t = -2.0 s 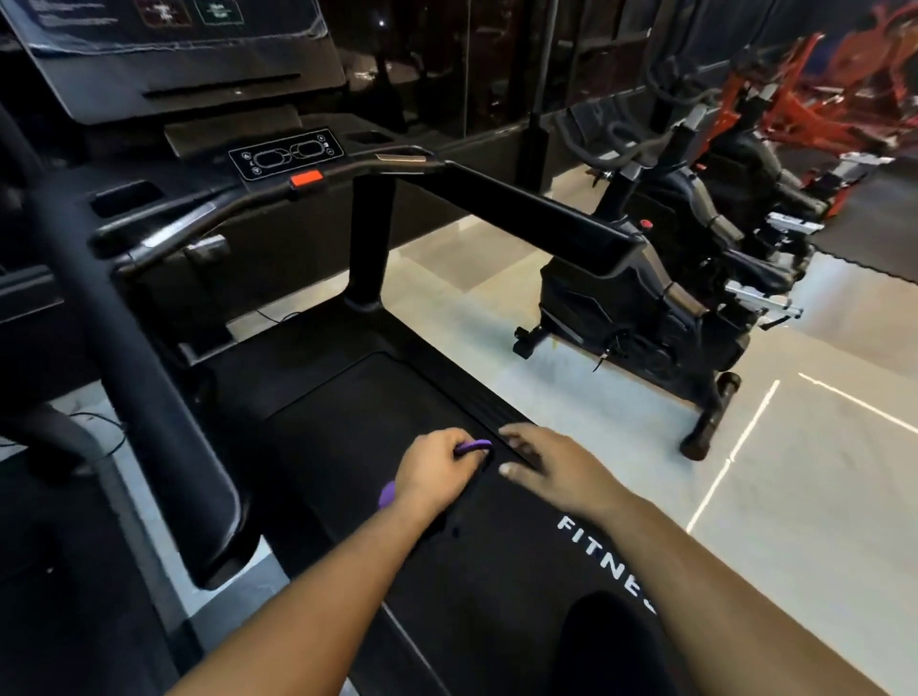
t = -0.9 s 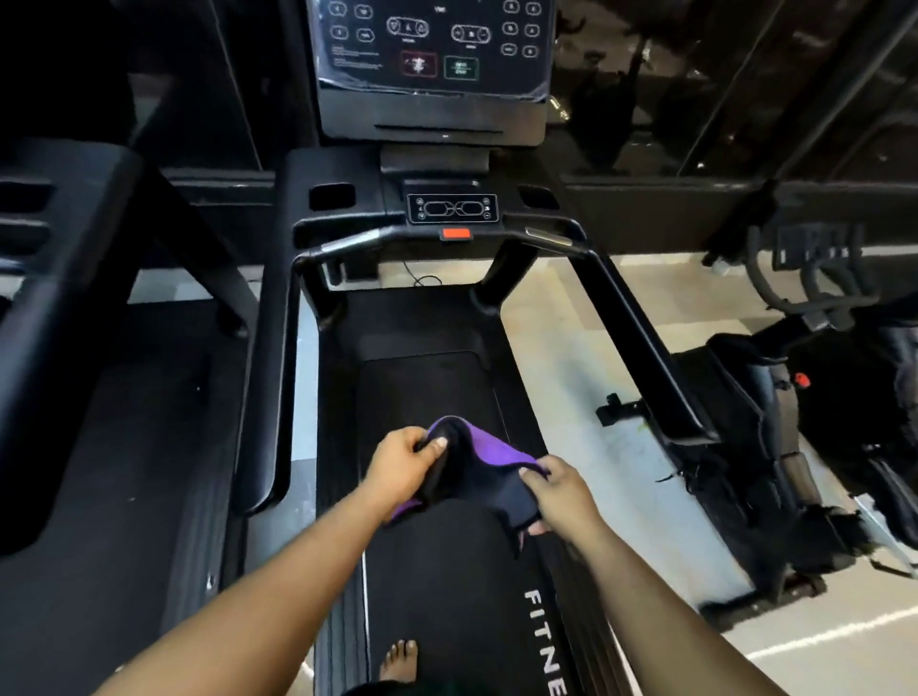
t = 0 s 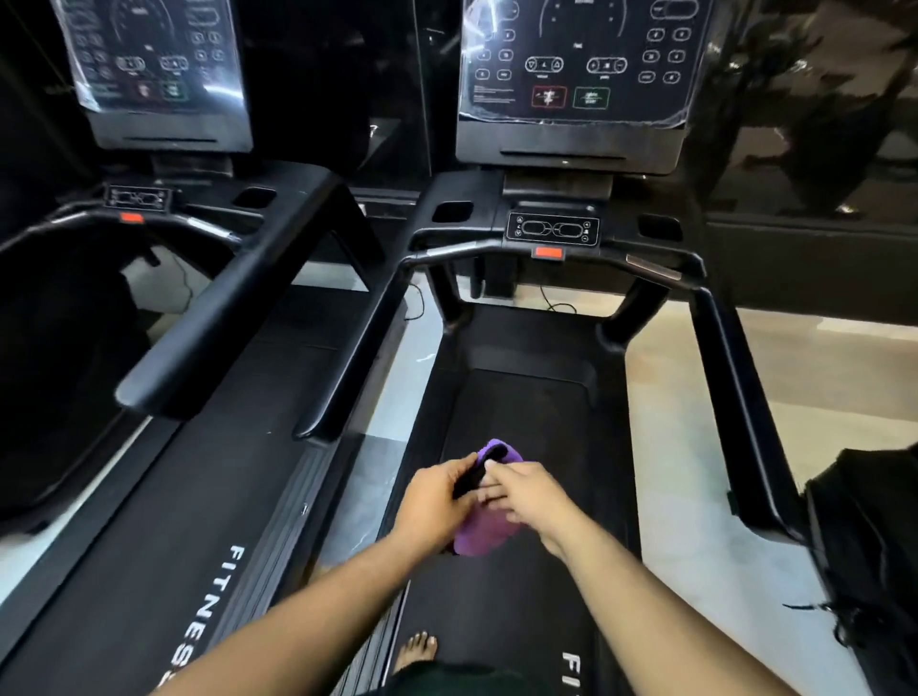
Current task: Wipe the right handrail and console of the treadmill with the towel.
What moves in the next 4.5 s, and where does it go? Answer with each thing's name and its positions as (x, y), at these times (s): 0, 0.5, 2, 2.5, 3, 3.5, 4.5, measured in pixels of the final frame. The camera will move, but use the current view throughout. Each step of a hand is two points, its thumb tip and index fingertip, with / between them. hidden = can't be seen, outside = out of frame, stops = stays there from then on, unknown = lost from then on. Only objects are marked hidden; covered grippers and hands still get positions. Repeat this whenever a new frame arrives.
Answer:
purple and black towel: (488, 509) (476, 553) (359, 500) (362, 432) (343, 391) (357, 381) (363, 351)
left hand: (478, 492)/(482, 452) (461, 502)/(482, 461) (322, 501)/(313, 482) (328, 434)/(322, 433) (298, 376)/(306, 380) (336, 370)/(333, 361) (339, 366)/(332, 359)
right hand: (489, 467)/(476, 485) (514, 543)/(517, 527) (394, 505)/(391, 470) (393, 411)/(413, 409) (334, 373)/(362, 376) (365, 356)/(381, 364) (347, 354)/(375, 342)

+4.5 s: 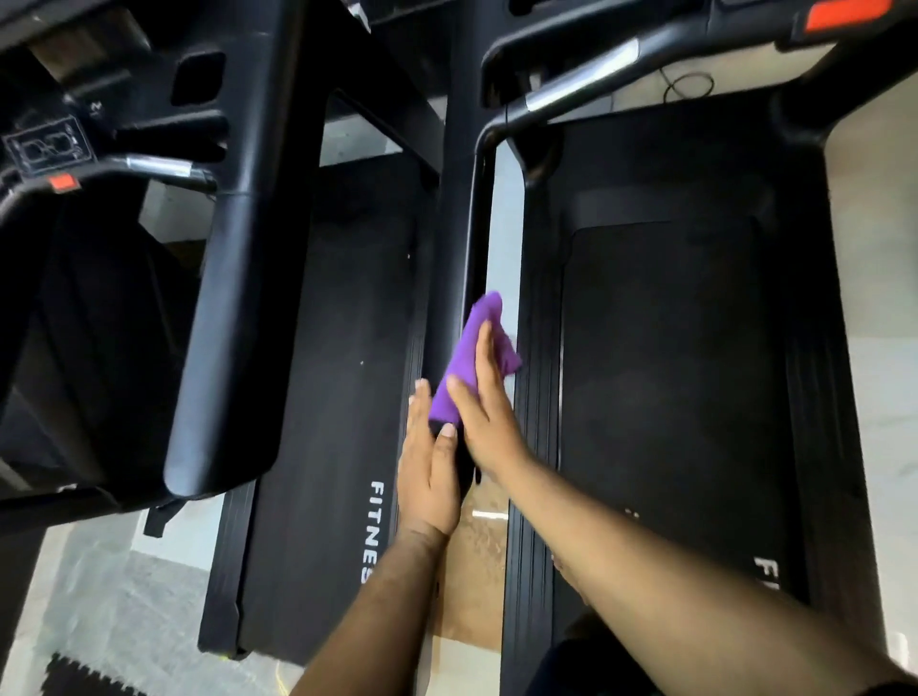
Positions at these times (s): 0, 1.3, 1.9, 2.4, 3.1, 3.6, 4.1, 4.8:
purple and black towel: (470, 356) (469, 225) (486, 210) (478, 194) (472, 175) (470, 207) (454, 404) (466, 459)
left hand: (447, 419)/(425, 381) (479, 260)/(452, 246) (473, 264)/(441, 244) (466, 265)/(444, 242) (475, 263)/(424, 250) (462, 371)/(409, 350) (394, 468)/(430, 455) (437, 497)/(437, 494)
right hand: (449, 375)/(484, 327) (461, 209)/(492, 182) (487, 133)/(503, 149) (455, 176)/(494, 160) (440, 206)/(436, 169) (435, 240)/(430, 197) (419, 444)/(406, 387) (461, 450)/(468, 370)

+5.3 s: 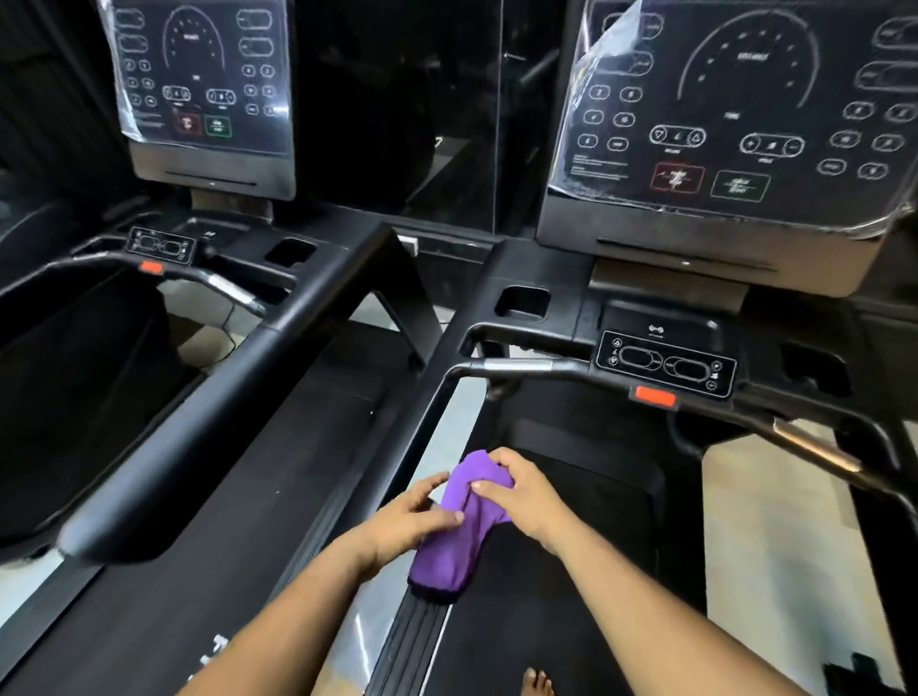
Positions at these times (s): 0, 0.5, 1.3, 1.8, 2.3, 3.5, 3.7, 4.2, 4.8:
purple and black towel: (459, 524) (491, 430) (491, 368) (494, 367) (509, 367) (527, 363) (533, 321) (534, 305) (517, 301)
left hand: (463, 524)/(460, 480) (489, 408)/(493, 394) (459, 383)/(451, 346) (471, 393)/(454, 341) (473, 391)/(454, 342) (478, 351)/(458, 328) (492, 329)/(471, 307) (503, 327)/(476, 300) (500, 312)/(481, 297)
right hand: (473, 489)/(479, 478) (500, 404)/(510, 394) (451, 373)/(481, 353) (472, 383)/(482, 359) (493, 396)/(495, 363) (507, 356)/(518, 346) (537, 324)/(526, 297) (510, 286)/(520, 271) (500, 285)/(499, 282)

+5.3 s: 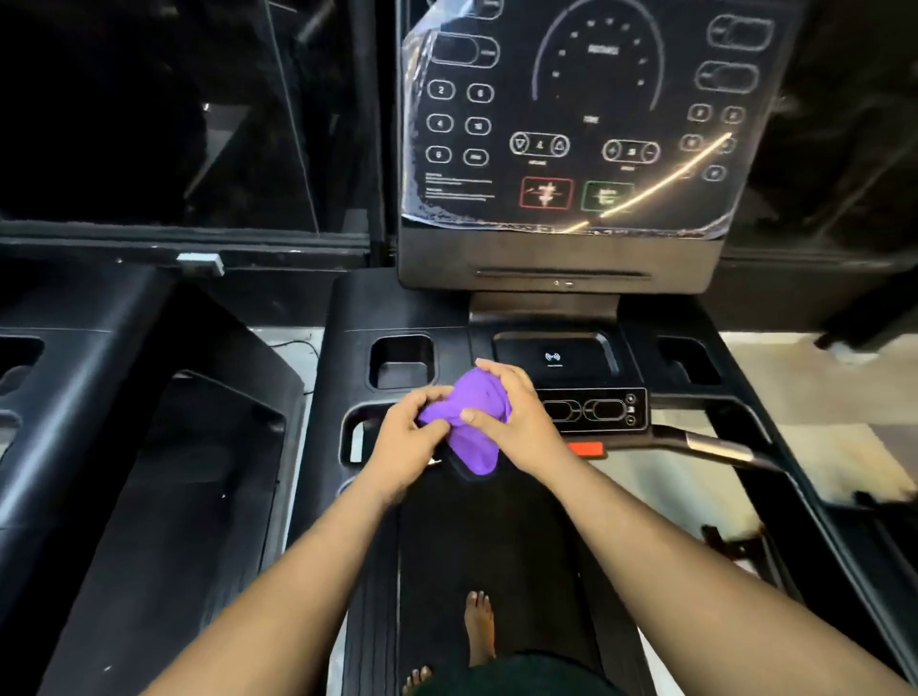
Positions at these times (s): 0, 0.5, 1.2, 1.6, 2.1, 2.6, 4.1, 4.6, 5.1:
purple and black towel: (470, 416) (595, 482) (753, 503) (710, 485) (703, 503) (708, 434) (687, 440) (689, 442) (715, 459)
left hand: (444, 429)/(456, 400) (590, 468)/(575, 434) (678, 499)/(663, 481) (657, 460)/(657, 464) (703, 491)/(703, 480) (693, 438)/(684, 389) (653, 453)/(666, 385) (649, 450)/(659, 384) (645, 454)/(652, 388)
right hand: (462, 417)/(476, 368) (603, 460)/(608, 436) (775, 478)/(756, 443) (753, 470)/(770, 474) (726, 491)/(718, 472) (725, 411)/(741, 417) (653, 478)/(669, 433) (674, 467)/(675, 427) (694, 475)/(686, 438)

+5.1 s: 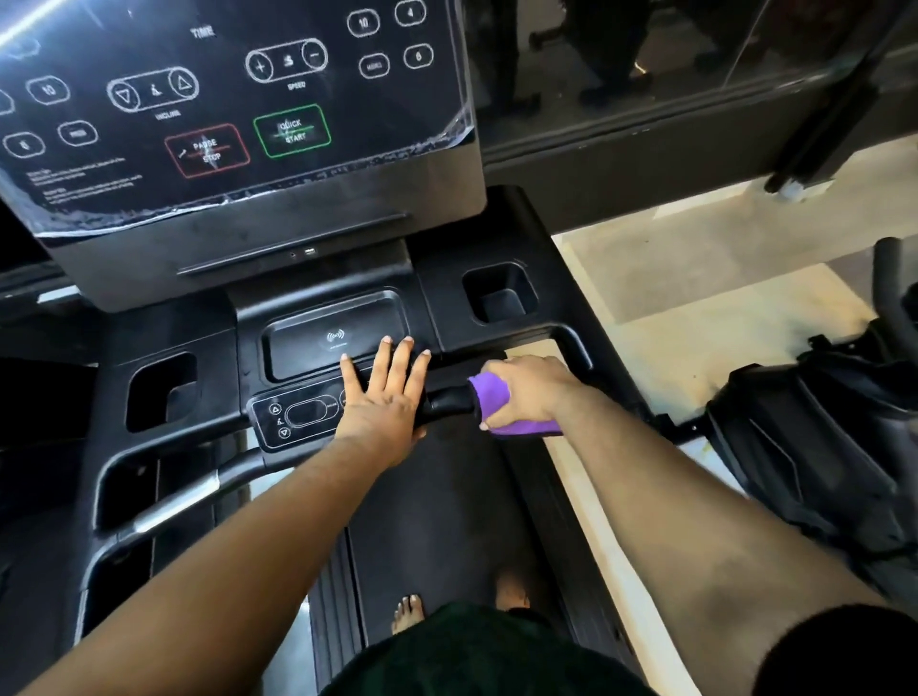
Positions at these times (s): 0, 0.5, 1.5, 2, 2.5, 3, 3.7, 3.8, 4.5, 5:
purple and black towel: (514, 402) (537, 387) (474, 388) (510, 390) (538, 396) (464, 304) (536, 294) (538, 316) (528, 316) (516, 320)
left hand: (428, 422)/(417, 347) (433, 418)/(421, 344) (430, 422)/(422, 338) (421, 422)/(421, 340) (446, 409)/(421, 326) (458, 357)/(406, 296) (466, 359)/(431, 293) (474, 360)/(433, 294) (456, 377)/(431, 295) (456, 364)/(433, 292)
right hand: (483, 430)/(488, 383) (510, 434)/(527, 383) (447, 437)/(446, 375) (473, 437)/(497, 376) (531, 431)/(516, 372) (430, 339)/(433, 282) (516, 306)/(527, 285) (506, 335)/(517, 304) (475, 330)/(506, 320) (461, 327)/(495, 323)

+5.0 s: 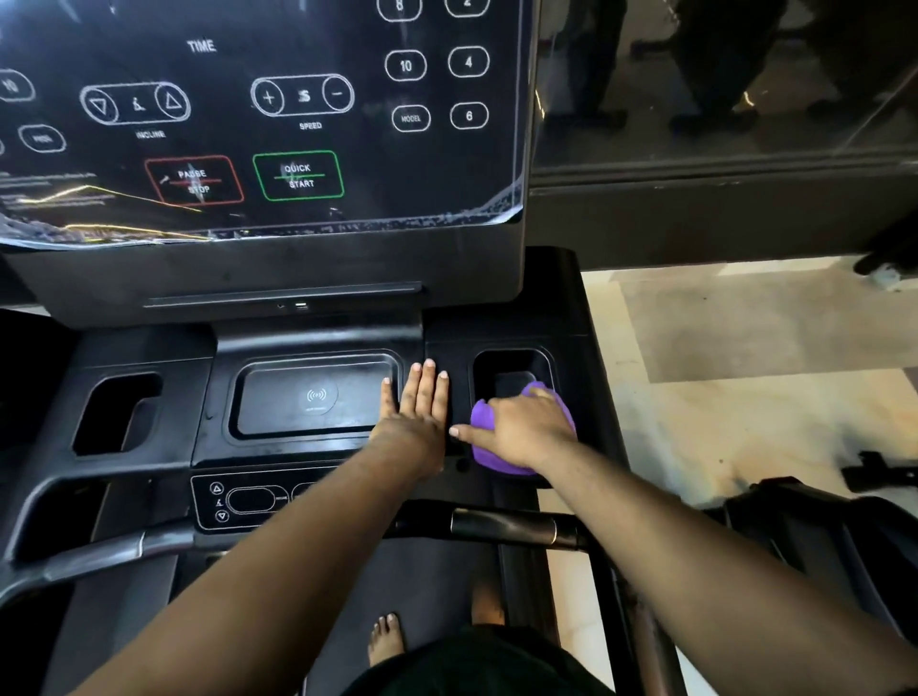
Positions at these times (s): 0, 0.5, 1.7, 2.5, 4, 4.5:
purple and black towel: (519, 431) (552, 404) (559, 429) (620, 663) (619, 672) (617, 634)
left hand: (440, 460)/(432, 373) (423, 443)/(432, 373) (421, 440)/(430, 370) (503, 580)/(534, 506) (499, 563)/(541, 515) (502, 574)/(542, 513)
right hand: (451, 429)/(496, 421) (512, 411)/(540, 356) (554, 398)/(599, 368) (569, 647)/(664, 602) (602, 678)/(601, 587) (580, 639)/(587, 565)

